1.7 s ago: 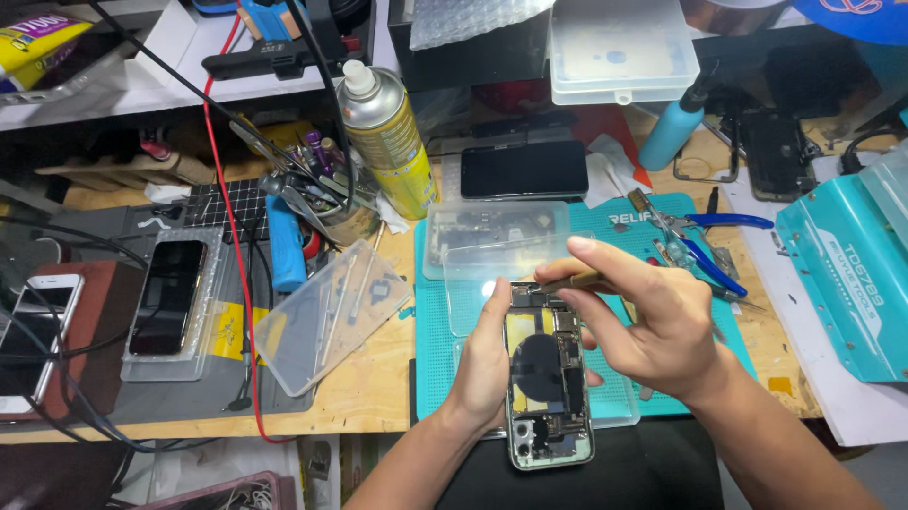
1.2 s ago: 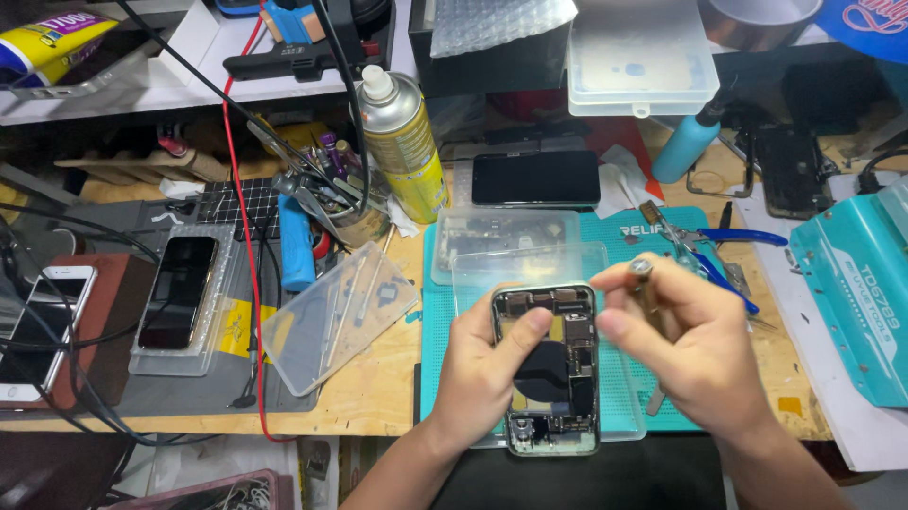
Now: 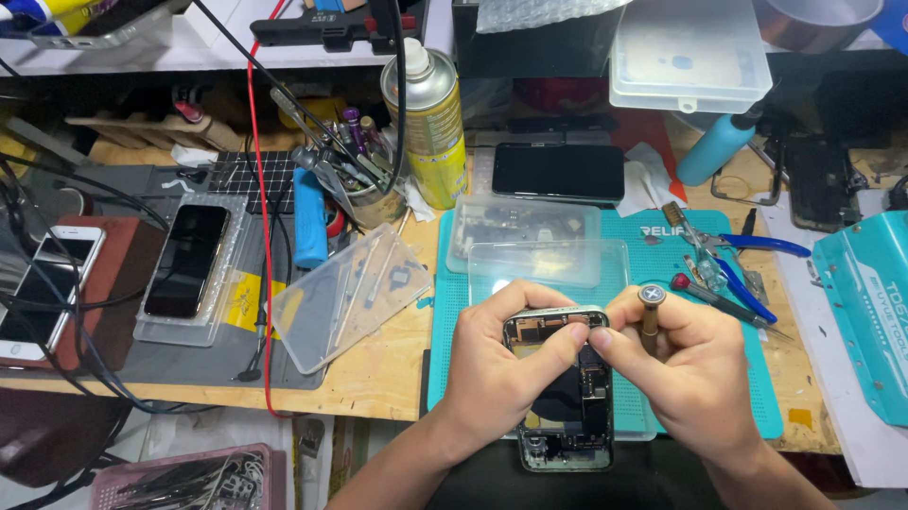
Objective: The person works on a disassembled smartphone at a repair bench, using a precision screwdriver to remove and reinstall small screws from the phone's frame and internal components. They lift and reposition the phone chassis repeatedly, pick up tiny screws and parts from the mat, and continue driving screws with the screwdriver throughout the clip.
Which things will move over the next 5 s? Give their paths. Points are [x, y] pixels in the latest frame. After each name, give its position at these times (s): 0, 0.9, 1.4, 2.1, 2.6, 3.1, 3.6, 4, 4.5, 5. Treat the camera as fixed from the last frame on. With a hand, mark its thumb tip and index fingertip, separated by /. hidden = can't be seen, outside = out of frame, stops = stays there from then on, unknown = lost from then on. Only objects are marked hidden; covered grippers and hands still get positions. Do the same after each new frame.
opened smartphone chassis: [562, 390] [555, 396] [549, 407] [474, 334] [469, 333] [454, 323] [459, 323] [460, 329] [477, 324] [490, 263]
gold precision screwdriver: [650, 323] [638, 324] [638, 326] [684, 294] [654, 314] [614, 328] [597, 334] [591, 334] [682, 326] [616, 336]
left hand: [582, 333]/[573, 317] [563, 322]/[560, 324] [552, 314]/[560, 321] [489, 261]/[495, 266] [482, 259]/[491, 263] [457, 250]/[464, 249] [469, 254]/[459, 236] [464, 262]/[453, 251] [467, 257]/[466, 246] [439, 243]/[435, 216]
right hand: [600, 337]/[605, 337] [588, 338]/[598, 340] [588, 342]/[594, 337] [686, 278]/[655, 291] [636, 335]/[665, 265] [604, 344]/[619, 290] [588, 351]/[599, 295] [584, 349]/[594, 294] [663, 341]/[710, 277] [605, 352]/[624, 294]

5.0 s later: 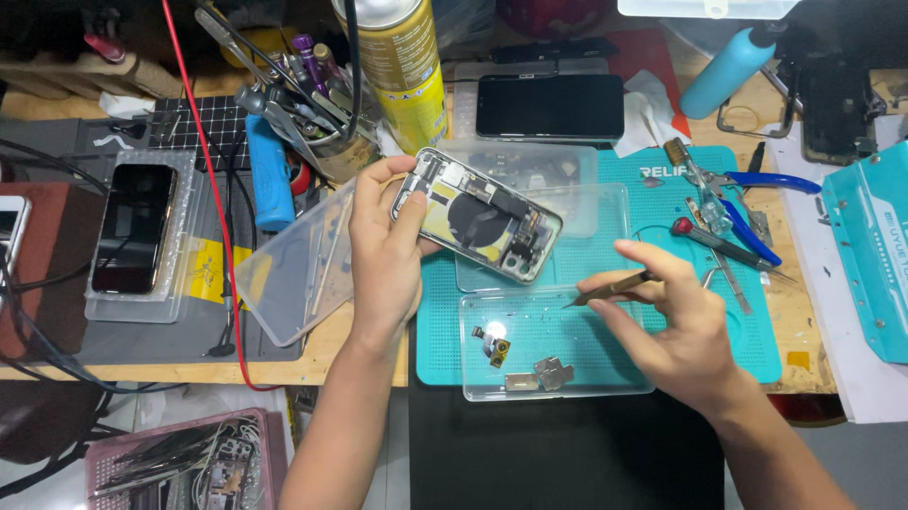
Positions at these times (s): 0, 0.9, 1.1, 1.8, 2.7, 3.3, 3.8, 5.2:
opened smartphone chassis: [477, 215] [527, 279] [573, 295] [574, 302] [491, 252] [469, 217] [475, 201] [618, 213]
gold precision screwdriver: [613, 288] [725, 239] [703, 221] [669, 230] [704, 220] [674, 249] [613, 282] [579, 259]
left hand: [419, 195]/[413, 165] [529, 270]/[520, 236] [590, 298]/[575, 255] [584, 301]/[573, 267] [474, 236]/[464, 208] [418, 207]/[388, 146] [422, 245]/[412, 175] [558, 215]/[580, 172]
right hand: [600, 305]/[623, 243] [704, 249]/[778, 176] [691, 226]/[748, 163] [665, 230]/[695, 167] [690, 234]/[790, 133] [655, 271]/[701, 189] [602, 293]/[593, 290] [701, 255]/[709, 243]

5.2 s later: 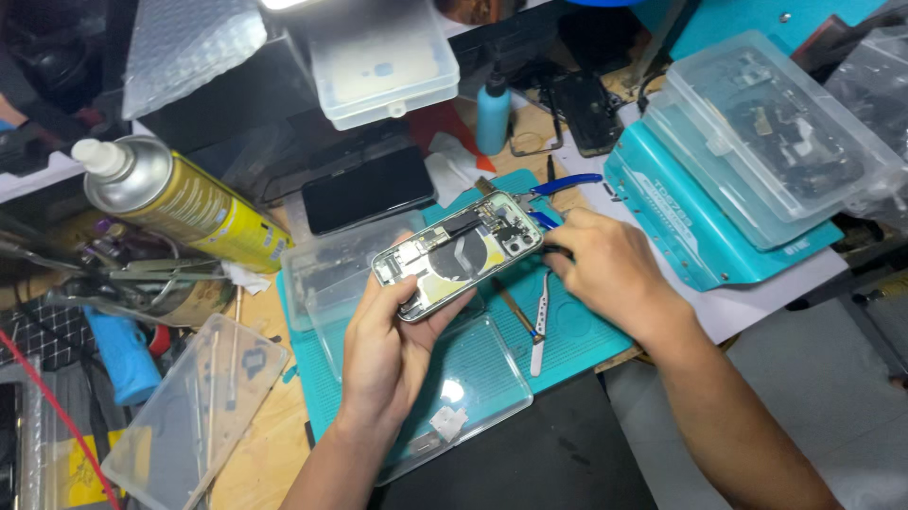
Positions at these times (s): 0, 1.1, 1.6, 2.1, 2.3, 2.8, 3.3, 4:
opened smartphone chassis: [458, 255] [388, 287] [372, 288] [373, 286] [371, 287] [373, 290] [370, 292] [444, 313]
gray screwdriver with red cap: [559, 251] [503, 320] [508, 317] [494, 320] [509, 299] [470, 321] [464, 328] [583, 283]
left hand: [405, 279]/[416, 233] [352, 328]/[309, 278] [327, 330]/[293, 286] [326, 330]/[295, 287] [323, 331]/[293, 288] [329, 332]/[296, 288] [326, 335]/[307, 292] [421, 362]/[398, 298]
right hand: [550, 258]/[552, 246] [511, 353]/[508, 259] [509, 346]/[515, 270] [494, 347]/[498, 274] [507, 324]/[521, 254] [475, 343]/[475, 270] [470, 351]/[465, 281] [547, 296]/[543, 269]

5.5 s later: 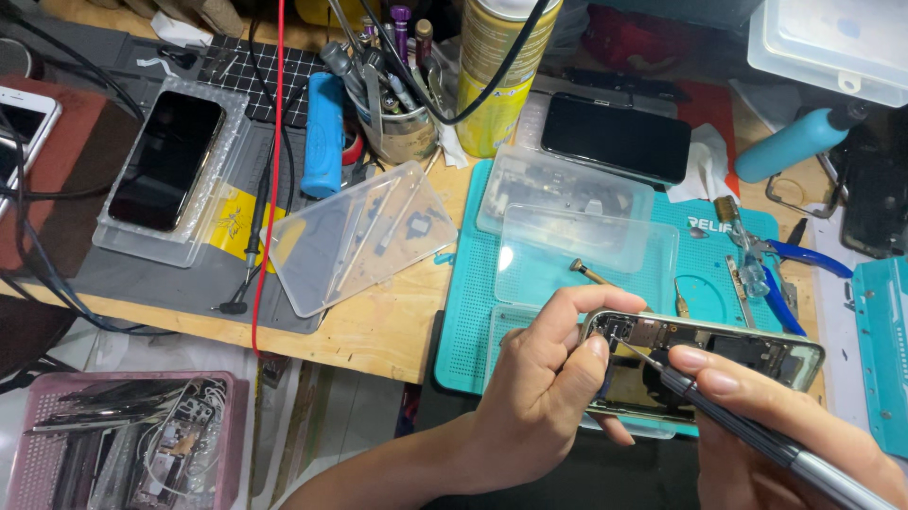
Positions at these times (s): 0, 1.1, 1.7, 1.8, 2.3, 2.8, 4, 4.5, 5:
opened smartphone chassis: [695, 368] [694, 361] [685, 367] [688, 368] [693, 381] [686, 379] [689, 381] [686, 378] [650, 340]
gray screwdriver with red cap: [766, 442] [771, 457] [803, 444] [803, 444] [764, 453] [743, 436] [753, 445] [757, 443] [818, 358]
left hand: [602, 341]/[634, 303] [588, 311]/[625, 296] [603, 336]/[637, 297] [600, 339]/[637, 301] [598, 345]/[641, 309] [597, 344]/[640, 311] [603, 347]/[647, 314] [601, 347]/[646, 314] [594, 327]/[624, 320]
right hand: [715, 425]/[705, 369] [716, 422]/[709, 379] [746, 396]/[762, 377] [740, 411]/[759, 375] [703, 412]/[705, 369] [686, 412]/[682, 358] [695, 411]/[688, 364] [696, 414]/[692, 366] [766, 352]/[768, 327]

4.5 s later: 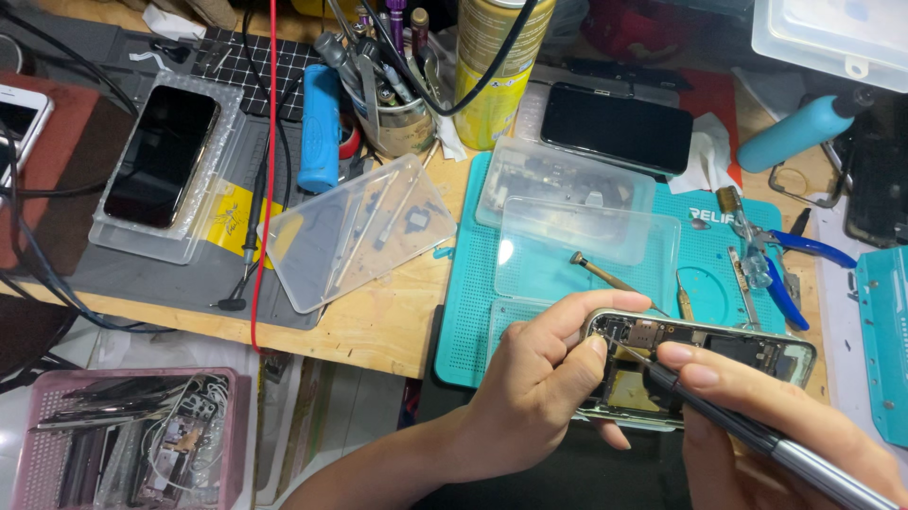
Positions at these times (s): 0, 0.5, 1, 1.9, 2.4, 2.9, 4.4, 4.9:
opened smartphone chassis: [688, 371] [652, 333] [570, 232] [555, 223] [555, 222] [559, 226] stops
gray screwdriver with red cap: [759, 435] [822, 350] [816, 320] [697, 330] [739, 343] [656, 336] [701, 347] [685, 345]
left hand: [603, 341]/[647, 307] [595, 320]/[625, 313] [515, 236]/[526, 211] [502, 223]/[507, 196] [501, 225]/[509, 197] [504, 228]/[513, 201] [506, 232]/[516, 208] [507, 232]/[517, 207]
right hand: [698, 406]/[694, 358] [769, 344]/[770, 318] [762, 332]/[793, 296] [660, 339]/[680, 316] [685, 336]/[718, 321] [621, 341]/[642, 321] [661, 353]/[687, 332] [650, 354]/[670, 332]

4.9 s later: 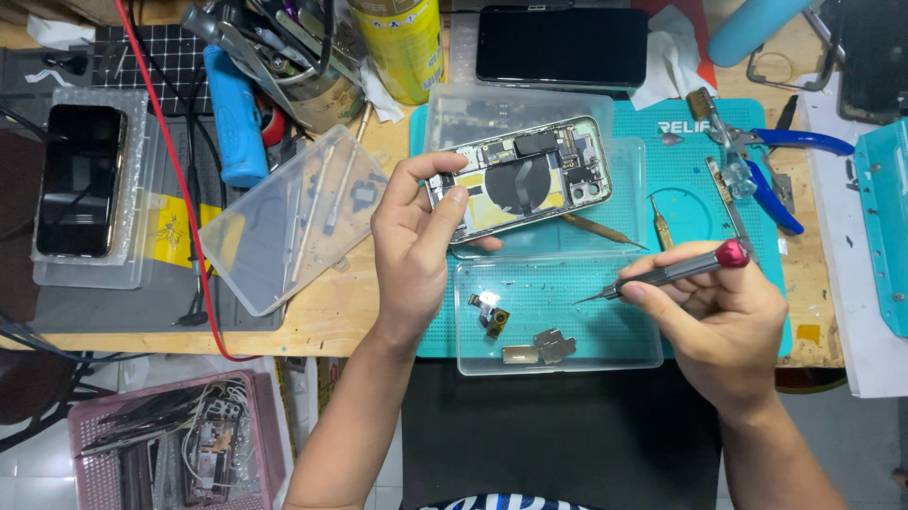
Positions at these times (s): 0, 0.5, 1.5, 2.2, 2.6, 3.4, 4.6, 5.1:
opened smartphone chassis: [518, 178] [566, 212] [617, 257] [607, 256] [601, 255] [593, 250] [599, 263] [607, 272]
gray screwdriver with red cap: [670, 273] [789, 259] [776, 242] [780, 248] [772, 303] [750, 318] [741, 314] [717, 308]
left hand: [458, 189]/[465, 160] [533, 249]/[533, 199] [582, 307]/[574, 282] [565, 297]/[559, 277] [566, 296]/[559, 277] [565, 291]/[555, 270] [545, 284]/[522, 188] [530, 276]/[548, 214]
right hand: [635, 289]/[652, 262] [751, 271]/[789, 252] [750, 255]/[781, 221] [734, 263]/[776, 218] [709, 281]/[719, 249] [669, 329]/[668, 276] [729, 299]/[672, 250] [803, 248]/[644, 271]

